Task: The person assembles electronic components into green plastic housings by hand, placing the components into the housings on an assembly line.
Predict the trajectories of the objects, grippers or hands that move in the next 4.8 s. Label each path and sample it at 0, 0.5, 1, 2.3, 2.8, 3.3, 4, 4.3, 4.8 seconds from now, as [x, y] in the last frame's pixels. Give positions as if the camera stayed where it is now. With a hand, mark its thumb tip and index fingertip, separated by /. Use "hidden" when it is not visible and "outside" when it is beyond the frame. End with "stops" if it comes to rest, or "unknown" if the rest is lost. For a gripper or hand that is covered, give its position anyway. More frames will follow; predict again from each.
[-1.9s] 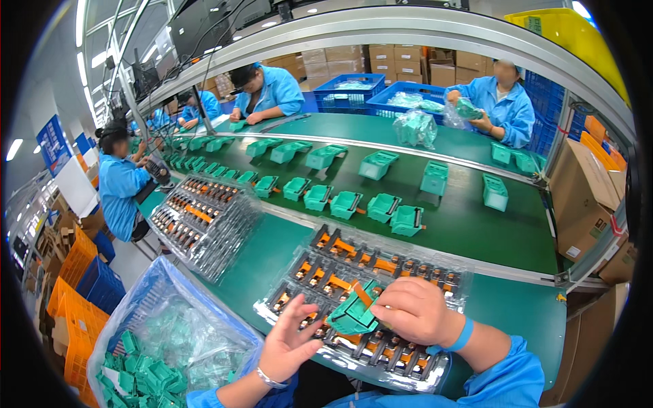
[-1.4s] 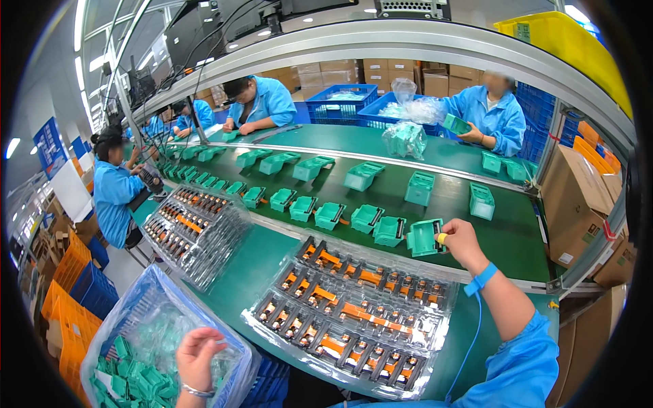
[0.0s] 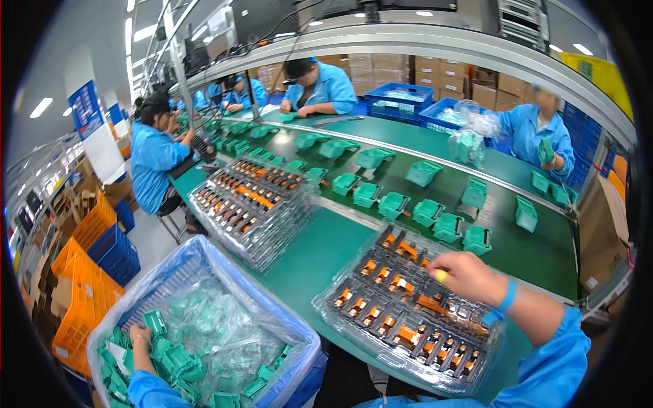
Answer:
green plastic housing: [154, 324] [146, 311] [336, 301] [385, 322] [387, 327] [436, 321] [485, 245] [481, 245] [468, 241]
black component with orange ribbon: hidden [400, 243] [439, 245] [465, 293] [471, 299] [542, 283] [501, 246] [494, 244] hidden
left hand: [146, 331]/[145, 330] [143, 322]/[140, 319] [323, 323]/[325, 307] [383, 349]/[377, 331] [386, 356]/[379, 344] [390, 351]/[388, 324] [229, 350]/[223, 343] [176, 365]/[171, 359] [135, 358]/[126, 350]
right hand: [435, 275]/[431, 271] [391, 246]/[394, 240] [415, 246]/[418, 233] [412, 313]/[412, 304] [412, 326]/[416, 316] [451, 335]/[452, 329] [492, 243]/[496, 246] [495, 237]/[498, 238] [500, 230]/[498, 229]

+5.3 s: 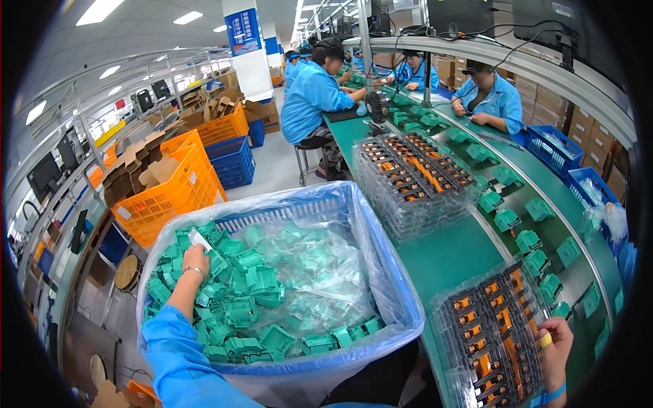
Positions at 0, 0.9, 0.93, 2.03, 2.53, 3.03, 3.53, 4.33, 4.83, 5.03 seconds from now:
green plastic housing: hidden [460, 310] [461, 311] [466, 327] [464, 333] [462, 341] [526, 346] [563, 320] [562, 301] [562, 301]
black component with orange ribbon: hidden [512, 314] [510, 314] [509, 323] [497, 327] [490, 336] [545, 339] [569, 321] [569, 314] [569, 310]
left hand: [208, 260]/[203, 253] [446, 324]/[454, 314] [446, 325]/[453, 315] [450, 348]/[450, 333] [449, 354]/[451, 340] [448, 362]/[449, 348] [452, 356]/[460, 325] [200, 257]/[186, 243] [203, 253]/[194, 249] [193, 247]/[191, 246]
right hand: [543, 330]/[544, 330] [505, 321]/[507, 308] [502, 319]/[504, 306] [495, 337]/[505, 328] [487, 337]/[490, 328] [479, 349]/[482, 340] [523, 366]/[529, 355] [569, 317]/[568, 319] [577, 321]/[577, 322] [583, 333]/[583, 332]

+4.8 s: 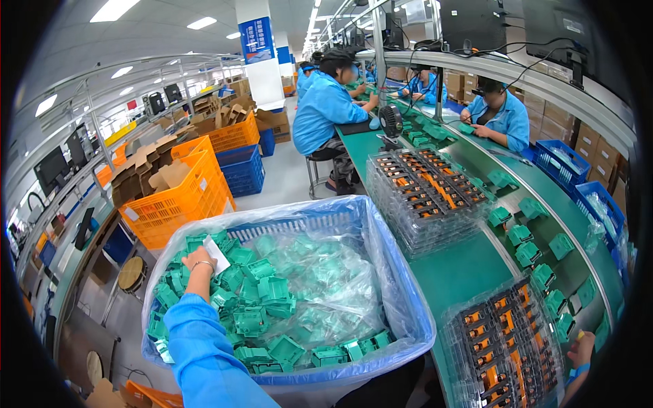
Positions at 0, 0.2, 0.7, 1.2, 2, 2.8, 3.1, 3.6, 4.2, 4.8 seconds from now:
green plastic housing: hidden hidden hidden hidden [365, 329] [442, 324] [492, 346] [509, 341] [505, 334] [502, 334]
black component with orange ribbon: [577, 324] [578, 320] [582, 306] stops
black component with orange ribbon: hidden hidden hidden hidden hidden [532, 313] [542, 314] [524, 339] [541, 326] [543, 330]
white paper slip: [214, 254] [214, 256] [359, 293] [370, 303] stops
left hand: [213, 260]/[204, 254] [202, 253]/[201, 252] [349, 282]/[345, 278] [380, 345]/[386, 331] [354, 342]/[367, 339] [426, 343]/[438, 321] [465, 372]/[477, 359] [475, 361]/[503, 351] [481, 349]/[485, 339] [480, 354]/[478, 342]
right hand: [581, 334]/[581, 335] [586, 346]/[586, 345] [581, 346]/[582, 343] unknown

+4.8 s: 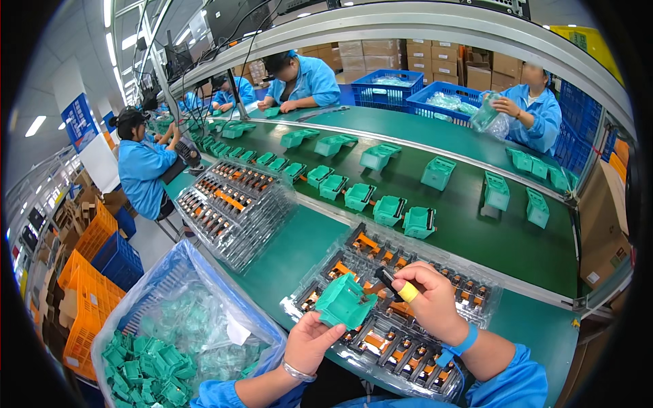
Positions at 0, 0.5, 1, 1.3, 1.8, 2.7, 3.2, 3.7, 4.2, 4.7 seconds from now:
green plastic housing: [345, 302] [352, 309] [353, 313] [359, 317] [461, 219] [398, 220] stops
green plastic housing: hidden hidden hidden hidden hidden [266, 365] [277, 365] [214, 349] [281, 323] [305, 310]
black component with orange ribbon: [387, 279] [371, 293] [370, 300] [376, 303] [475, 220] [411, 218] stops
left hand: [339, 329]/[332, 319] [347, 336]/[339, 323] [348, 343]/[341, 327] [356, 348]/[350, 329] [214, 342]/[204, 328] [258, 372]/[256, 356] [267, 372]/[275, 361] [206, 349]/[204, 336] [278, 330]/[282, 313] [295, 324]/[302, 309]
right hand: [394, 287]/[394, 280] [384, 301]/[386, 293] [378, 308]/[377, 300] [383, 312]/[382, 306] [474, 220]/[473, 221] [470, 211]/[471, 215] [515, 225]/[515, 228] [473, 265]/[474, 267] [383, 265]/[381, 256] [340, 238]/[355, 232]

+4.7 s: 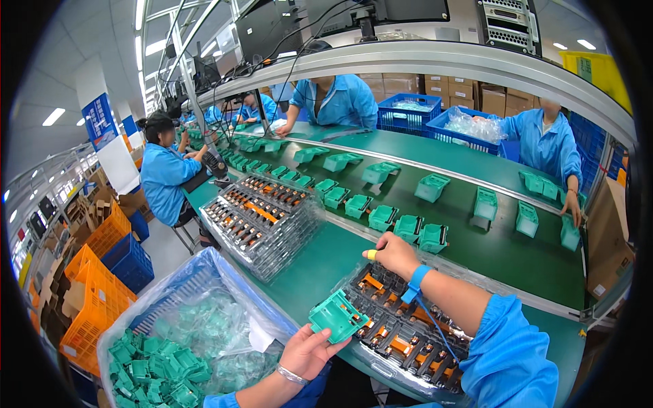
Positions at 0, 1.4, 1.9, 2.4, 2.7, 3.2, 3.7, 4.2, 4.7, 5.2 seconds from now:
green plastic housing: [338, 316] [361, 333] [366, 343] [459, 232] [456, 246] [436, 240] stops
green plastic housing: hidden hidden hidden hidden hidden hidden hidden [231, 349] [324, 332] [344, 329]
black component with orange ribbon: [371, 259] [383, 317] [385, 328] [469, 233] [466, 244] [447, 238] stops
black component with orange ribbon: hidden hidden hidden hidden hidden hidden hidden hidden [359, 273] [385, 280]
left hand: [327, 329]/[332, 317] [355, 354]/[350, 343] [361, 366]/[356, 357] [255, 352]/[255, 343] [289, 372]/[287, 356] [310, 374]/[315, 366] [301, 367]/[302, 361] [226, 349]/[229, 334] [307, 336]/[338, 325] [331, 349]/[355, 330]
right hand: [369, 253]/[382, 248] [386, 329]/[389, 320] [384, 342]/[388, 334] [488, 228]/[491, 230] [483, 233]/[485, 236] [484, 227]/[487, 234] [483, 253]/[481, 250] [418, 302]/[412, 293] [346, 282]/[358, 269] [389, 287]/[385, 280]

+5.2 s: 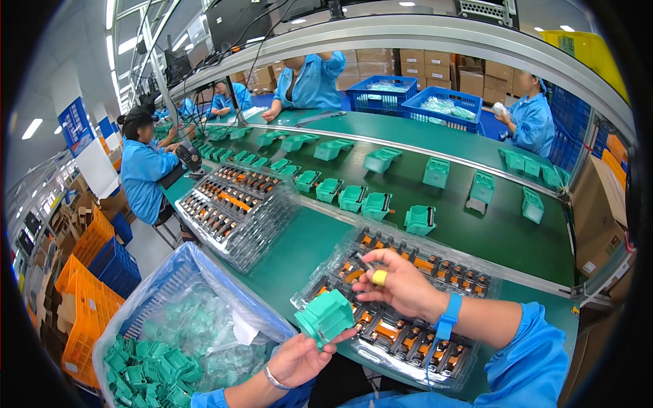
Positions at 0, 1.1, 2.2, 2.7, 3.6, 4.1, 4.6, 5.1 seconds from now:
green plastic housing: [325, 317] [341, 302] [359, 320] [431, 233] [437, 227] stops
green plastic housing: hidden hidden hidden hidden hidden hidden [240, 343] [374, 318]
black component with orange ribbon: [364, 264] [393, 278] [380, 307] [449, 231] stops
black component with orange ribbon: hidden hidden hidden hidden hidden [467, 318] [462, 338] [455, 329]
left hand: [314, 339]/[337, 317] [337, 325]/[327, 314] [357, 344]/[343, 332] [279, 330]/[264, 306] [267, 392]/[280, 378] [236, 382]/[233, 367] [229, 340]/[227, 318] [361, 323]/[356, 296]
right hand: [368, 271]/[364, 264] [397, 288]/[394, 274] [381, 309]/[384, 301] [441, 242]/[447, 239] [471, 216]/[474, 221] [495, 295]/[493, 290] [473, 360]/[461, 357] [467, 341]/[465, 338]

